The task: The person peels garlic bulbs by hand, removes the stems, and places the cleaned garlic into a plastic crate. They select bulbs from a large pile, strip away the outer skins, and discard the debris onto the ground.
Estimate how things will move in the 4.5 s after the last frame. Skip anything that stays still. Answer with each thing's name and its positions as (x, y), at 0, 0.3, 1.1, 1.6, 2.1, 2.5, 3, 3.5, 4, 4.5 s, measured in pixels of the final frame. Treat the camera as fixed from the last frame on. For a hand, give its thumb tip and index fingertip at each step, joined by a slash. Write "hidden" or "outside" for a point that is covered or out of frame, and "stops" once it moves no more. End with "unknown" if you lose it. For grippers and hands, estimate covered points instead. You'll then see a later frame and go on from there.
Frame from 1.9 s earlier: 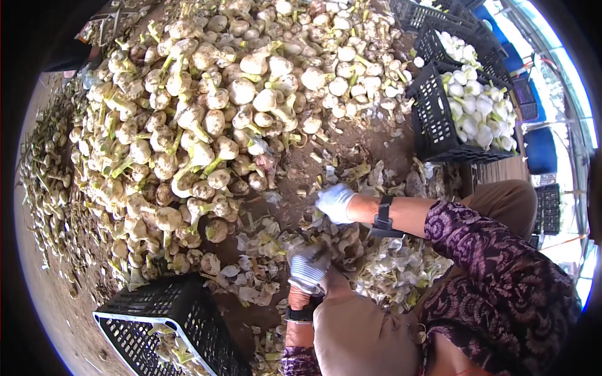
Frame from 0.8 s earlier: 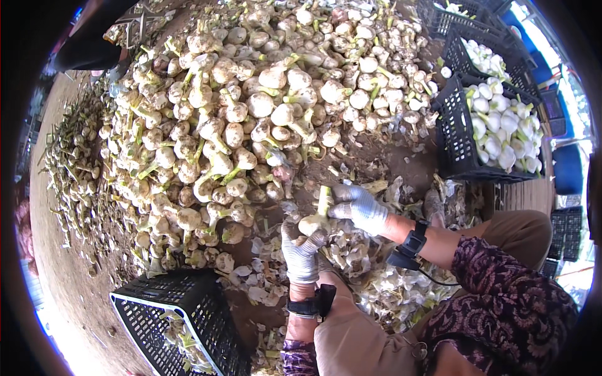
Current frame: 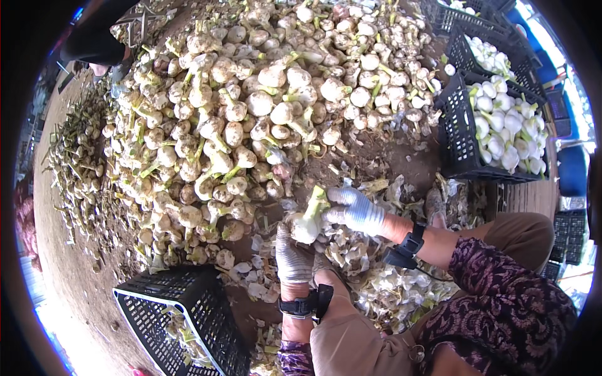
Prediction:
garlic bulb with long green stem: (305, 228) (306, 230) (316, 232) (324, 198) (316, 212) (316, 201) (310, 258) (315, 245) (326, 245) (321, 251)
tan garlic bulb with stem: hidden hidden hidden hidden hidden hidden hidden (295, 187) (308, 221) (307, 227)
left hand: (293, 228)/(302, 214) (307, 232)/(298, 217) (290, 226)/(276, 218) (300, 254)/(297, 244) (308, 226)/(311, 228) (286, 242)/(274, 227) (305, 244)/(308, 239) (311, 232)/(278, 205) (323, 230)/(297, 211) (320, 234)/(298, 216)
right hand: (326, 217)/(317, 200) (324, 225)/(312, 219) (321, 205)/(314, 202) (336, 179)/(331, 179) (326, 202)/(326, 198) (334, 179)/(322, 185) (314, 135)/(314, 123) (330, 170)/(319, 168) (310, 204)/(309, 196) (317, 210)/(310, 203)

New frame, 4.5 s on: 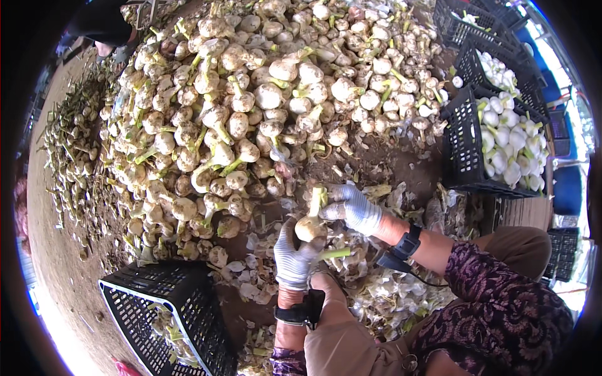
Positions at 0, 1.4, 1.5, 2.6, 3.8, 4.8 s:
garlic bulb with long green stem: (323, 254) (308, 268) (308, 268) (307, 260) (324, 259) hidden
tan garlic bulb with stem: (309, 228) (311, 241) (310, 241) (317, 230) (296, 242) (370, 141)
left hand: (323, 237)/(301, 216) (299, 251)/(312, 231) (298, 249)/(311, 229) (301, 243)/(294, 223) (270, 220)/(288, 204) (358, 281)/(358, 270)
right hand: (322, 211)/(314, 203) (323, 228)/(311, 218) (323, 227)/(311, 217) (322, 207)/(316, 204) (322, 243)/(307, 223) (386, 153)/(385, 143)

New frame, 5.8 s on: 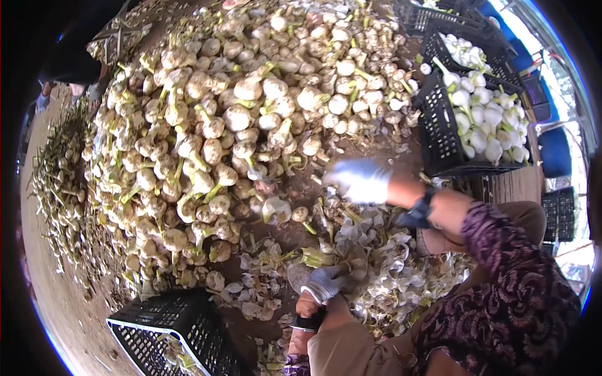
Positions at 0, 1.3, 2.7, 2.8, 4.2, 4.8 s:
small garlic bulb with thin stem: (300, 214) (293, 243) (282, 252) (282, 252) (296, 212) (283, 236)
left hand: (344, 279)/(345, 272) (305, 248)/(283, 235) (269, 251)/(275, 243) (264, 251)/(275, 244) (283, 256)/(274, 245) (278, 243)/(276, 232)
right hand: (345, 187)/(330, 180) (295, 233)/(281, 212) (294, 240)/(286, 237) (293, 241)/(285, 238) (302, 198)/(297, 205) (293, 239)/(289, 230)

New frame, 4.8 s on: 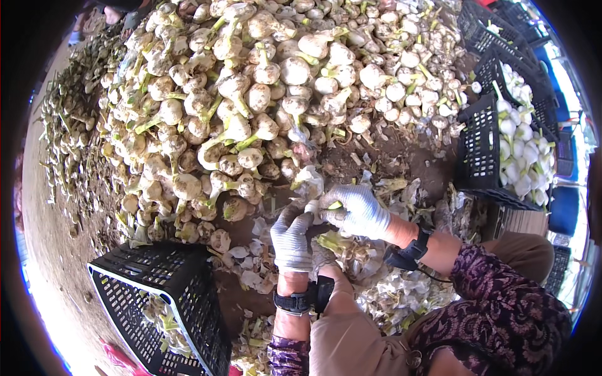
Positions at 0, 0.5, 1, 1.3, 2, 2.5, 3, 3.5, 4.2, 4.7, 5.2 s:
small garlic bulb with thin stem: (313, 209) (316, 205) (325, 190) (310, 241) (321, 236) (316, 249) (327, 255) (332, 261) (324, 255) (319, 252) (314, 248)
dirt-speckled garlic bulb: (359, 123) (359, 123) (359, 123) (359, 123) (317, 209) (316, 227) (314, 216) (320, 220) (311, 220) (316, 219) (312, 226)
left hand: (306, 214)/(306, 202) (307, 217)/(306, 215) (293, 232)/(289, 233) (302, 225)/(313, 222) (322, 214)/(313, 195) (307, 232)/(310, 210) (327, 219)/(305, 199) (335, 223)/(307, 210) (324, 222)/(307, 209) (332, 225)/(300, 208) (294, 225)/(315, 221)
right hand: (325, 214)/(323, 203) (328, 211)/(323, 205) (347, 181)/(338, 184) (354, 150)/(351, 134) (335, 194)/(336, 200) (344, 191)/(330, 174) (323, 199)/(318, 195) (322, 205)/(313, 183) (318, 212)/(311, 197) (325, 211)/(310, 190) (328, 215)/(315, 194)

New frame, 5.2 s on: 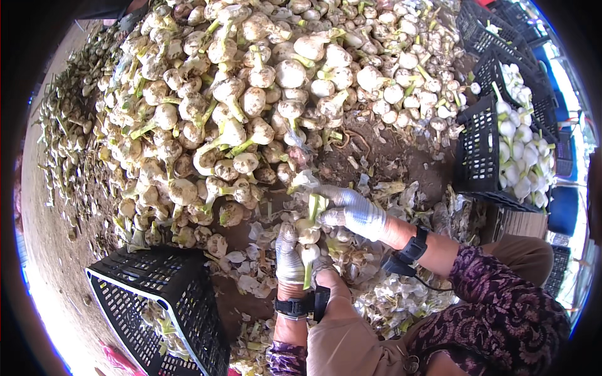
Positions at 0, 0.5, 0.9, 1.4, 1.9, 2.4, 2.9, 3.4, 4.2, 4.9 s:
small garlic bulb with thin stem: (309, 254) (308, 259) (309, 255) (316, 262) (299, 248) (281, 232) (341, 201) hidden hidden hidden
dirt-speckled garlic bulb: (308, 231) (307, 233) (299, 227) (304, 230) (339, 179) (344, 200) (348, 227) hidden hidden hidden
large garlic bulb with thick stem: (370, 79) (370, 79) (370, 79) (370, 79) (370, 79) (370, 79) (370, 79) (370, 79) (327, 175) (315, 192)
left hand: (290, 231)/(311, 226) (298, 239)/(308, 230) (300, 232)/(296, 216) (312, 231)/(312, 228) (296, 243)/(280, 229) (263, 209)/(281, 209) (302, 204)/(304, 197) (370, 264)/(371, 253) (348, 183)/(313, 153) (307, 189)/(306, 178)
right hand: (323, 221)/(310, 199) (330, 215)/(313, 212) (332, 205)/(323, 193) (331, 206)/(323, 198) (352, 177)/(342, 182) (357, 201)/(347, 202) (355, 213)/(348, 203) (531, 91)/(529, 84) (344, 149)/(336, 148) (338, 181)/(333, 148)

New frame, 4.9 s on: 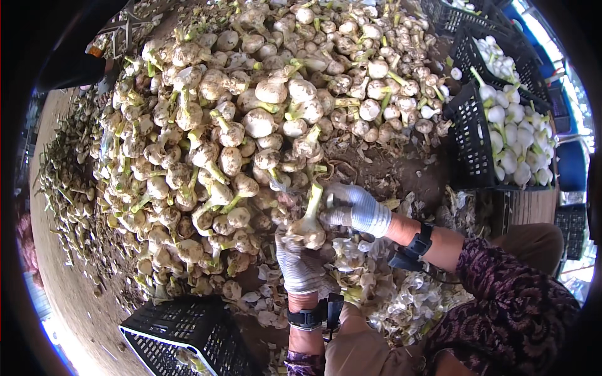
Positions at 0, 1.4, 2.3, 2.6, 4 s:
large garlic bulb with thick stem: (307, 233) (299, 266) (308, 301) (290, 279) (323, 252)
left hand: (295, 237)/(297, 221) (266, 259)/(288, 242) (288, 301)/(302, 281) (265, 283)/(289, 261) (296, 266)/(277, 254)
right hand: (326, 220)/(315, 189) (316, 250)/(297, 242) (347, 228)/(341, 219) (342, 233)/(334, 224) (325, 225)/(318, 231)

